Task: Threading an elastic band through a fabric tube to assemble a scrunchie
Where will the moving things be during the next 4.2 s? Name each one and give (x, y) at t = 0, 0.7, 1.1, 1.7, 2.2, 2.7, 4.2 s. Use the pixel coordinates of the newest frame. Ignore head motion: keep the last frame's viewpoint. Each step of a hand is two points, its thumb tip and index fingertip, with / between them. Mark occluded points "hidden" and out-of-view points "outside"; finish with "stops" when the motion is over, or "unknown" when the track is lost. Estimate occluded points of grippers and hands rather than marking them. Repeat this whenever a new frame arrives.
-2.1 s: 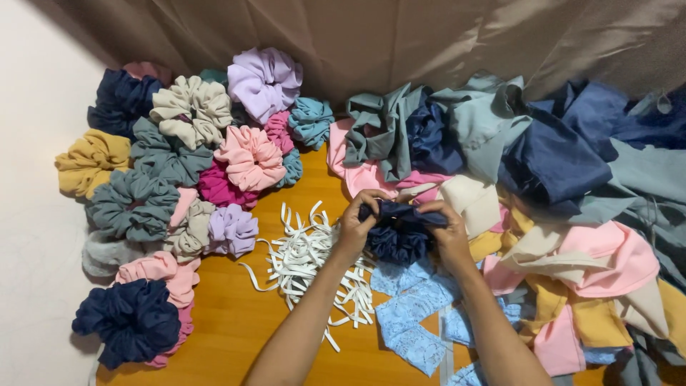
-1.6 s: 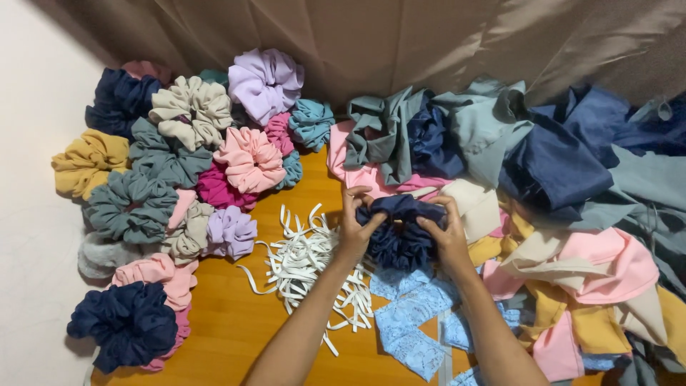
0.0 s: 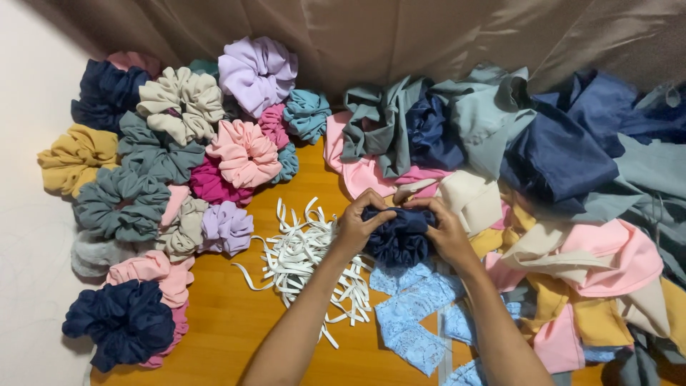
navy blue satin scrunchie: (400, 235) (401, 237) (410, 223) (416, 223) (410, 229) (415, 230) (400, 234)
left hand: (396, 213)/(387, 211) (402, 217)/(400, 205) (397, 214)/(396, 205) (399, 228)/(396, 200) (405, 224)/(402, 221) (410, 226)/(410, 205) (404, 216)/(396, 203)
right hand: (406, 223)/(405, 203) (403, 220)/(404, 217) (444, 197)/(443, 194) (459, 189)/(461, 192) (438, 212)/(432, 182) (448, 196)/(447, 194) (404, 214)/(406, 200)

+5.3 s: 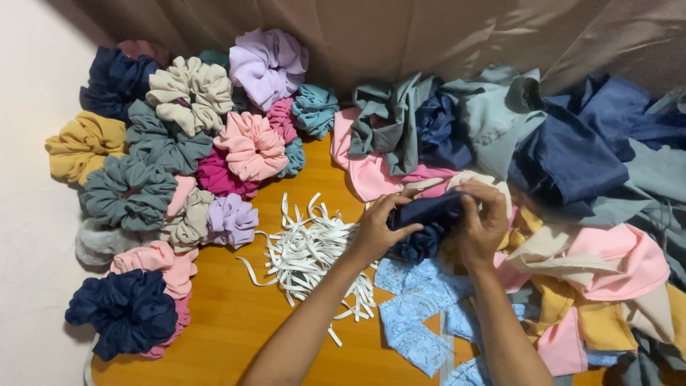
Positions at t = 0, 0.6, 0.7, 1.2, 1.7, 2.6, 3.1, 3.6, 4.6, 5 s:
navy blue satin scrunchie: (422, 224) (410, 229) (411, 230) (420, 220) (409, 219) (431, 217) (420, 223) (427, 216) (419, 221) (417, 224)
left hand: (422, 224)/(412, 200) (413, 218)/(405, 215) (419, 223)/(408, 212) (425, 223)/(415, 206) (413, 221)/(414, 197) (423, 220)/(411, 219) (410, 209)/(410, 206) (418, 214)/(409, 202) (405, 208)/(408, 201) (396, 201)/(406, 195)
right hand: (461, 192)/(466, 196) (411, 219)/(409, 193) (418, 215)/(416, 199) (457, 192)/(462, 189) (430, 209)/(423, 190) (471, 183)/(468, 187) (438, 208)/(426, 179) (463, 190)/(466, 186) (451, 201)/(440, 179) (434, 204)/(429, 184)

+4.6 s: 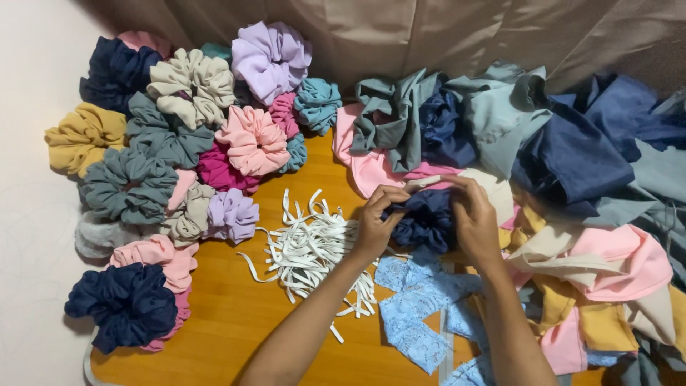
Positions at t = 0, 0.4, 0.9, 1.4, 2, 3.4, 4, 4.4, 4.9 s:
navy blue satin scrunchie: (422, 220) (419, 223) (420, 223) (424, 225) (427, 229) (427, 222) (437, 222) (423, 227) (436, 216)
left hand: (408, 206)/(411, 200) (399, 199)/(409, 193) (401, 198)/(403, 196) (405, 220)/(405, 204) (425, 217)/(424, 209) (400, 221)/(404, 211) (426, 220)/(421, 210) (413, 216)/(403, 217) (424, 228)/(420, 205)
right hand: (454, 200)/(444, 178) (437, 203)/(433, 183) (448, 191)/(446, 189) (442, 201)/(446, 180) (444, 197)/(445, 188) (455, 196)/(452, 194) (472, 188)/(468, 184) (445, 212)/(426, 186) (483, 186)/(479, 184)

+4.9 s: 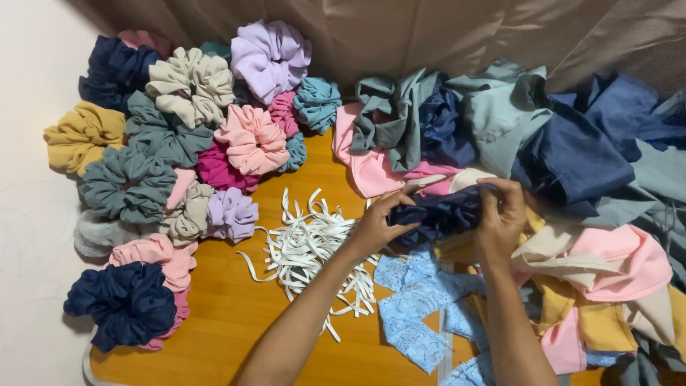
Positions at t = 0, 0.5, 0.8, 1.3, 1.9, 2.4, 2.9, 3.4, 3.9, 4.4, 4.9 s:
navy blue satin scrunchie: (435, 216) (435, 224) (427, 216) (425, 222) (412, 229) (430, 218) (433, 224) (420, 217) (418, 219) (426, 220) (423, 226)
left hand: (424, 227)/(419, 205) (419, 221)/(411, 216) (396, 213)/(402, 192) (420, 224)/(410, 201) (409, 212)/(410, 205) (411, 229)/(407, 211) (418, 229)/(415, 212) (400, 211)/(402, 210) (423, 220)/(411, 200) (407, 214)/(397, 208) (407, 219)/(403, 212)
right hand: (482, 185)/(479, 184) (483, 187)/(477, 183) (466, 191)/(461, 186) (463, 191)/(459, 185) (421, 208)/(425, 202) (466, 188)/(465, 188) (466, 188)/(464, 186) (443, 205)/(432, 173) (437, 196)/(434, 193) (463, 194)/(458, 187) (428, 214)/(433, 189)

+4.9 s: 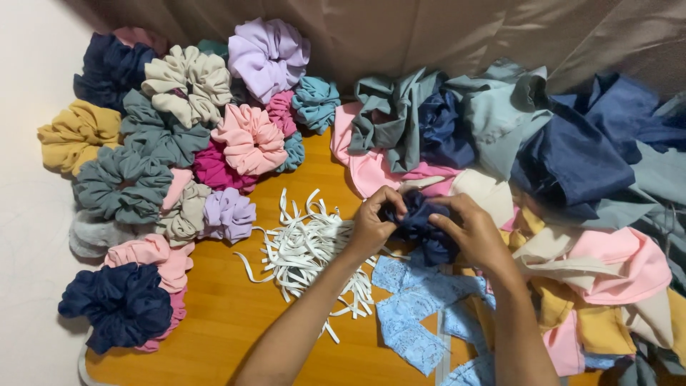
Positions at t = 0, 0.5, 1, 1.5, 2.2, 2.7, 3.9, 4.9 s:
navy blue satin scrunchie: (422, 226) (430, 222) (421, 229) (422, 232) (424, 240) (427, 226) stops
left hand: (406, 219)/(402, 212) (389, 229)/(411, 212) (394, 233)/(408, 219) (409, 229)/(416, 220) (414, 220)/(418, 213) (417, 226)/(406, 212) (420, 248)/(415, 211) (423, 222)/(412, 201)
right hand: (428, 214)/(433, 189) (451, 215)/(461, 178) (426, 233)/(421, 216) (439, 201)/(441, 195) (435, 232)/(435, 222) (456, 204)/(452, 194) (438, 213)/(439, 201) (431, 207)/(433, 200)

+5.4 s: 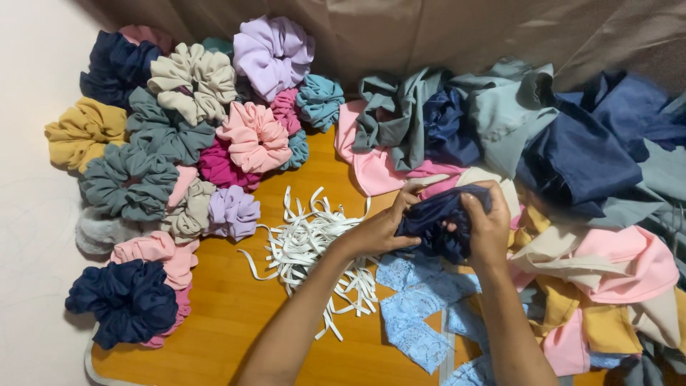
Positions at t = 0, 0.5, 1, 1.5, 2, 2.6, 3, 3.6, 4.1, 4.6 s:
navy blue satin scrunchie: (437, 223) (431, 230) (430, 228) (438, 223) (444, 225) (446, 222) (446, 226) (425, 236) (433, 225) (431, 224)
left hand: (421, 245)/(417, 206) (427, 239)/(419, 213) (418, 242)/(413, 199) (420, 237)/(417, 206) (422, 239)/(424, 222) (416, 239)/(421, 209) (413, 225)/(421, 220) (405, 202)/(413, 200) (421, 215)/(416, 202) (428, 223)/(421, 204)
right hand: (469, 194)/(472, 187) (435, 206)/(438, 200) (434, 208)/(433, 187) (457, 195)/(469, 187) (448, 201)/(454, 186) (484, 185)/(491, 184) (477, 192)/(485, 181) (413, 224)/(418, 195) (459, 195)/(463, 175) (463, 187)/(469, 189)

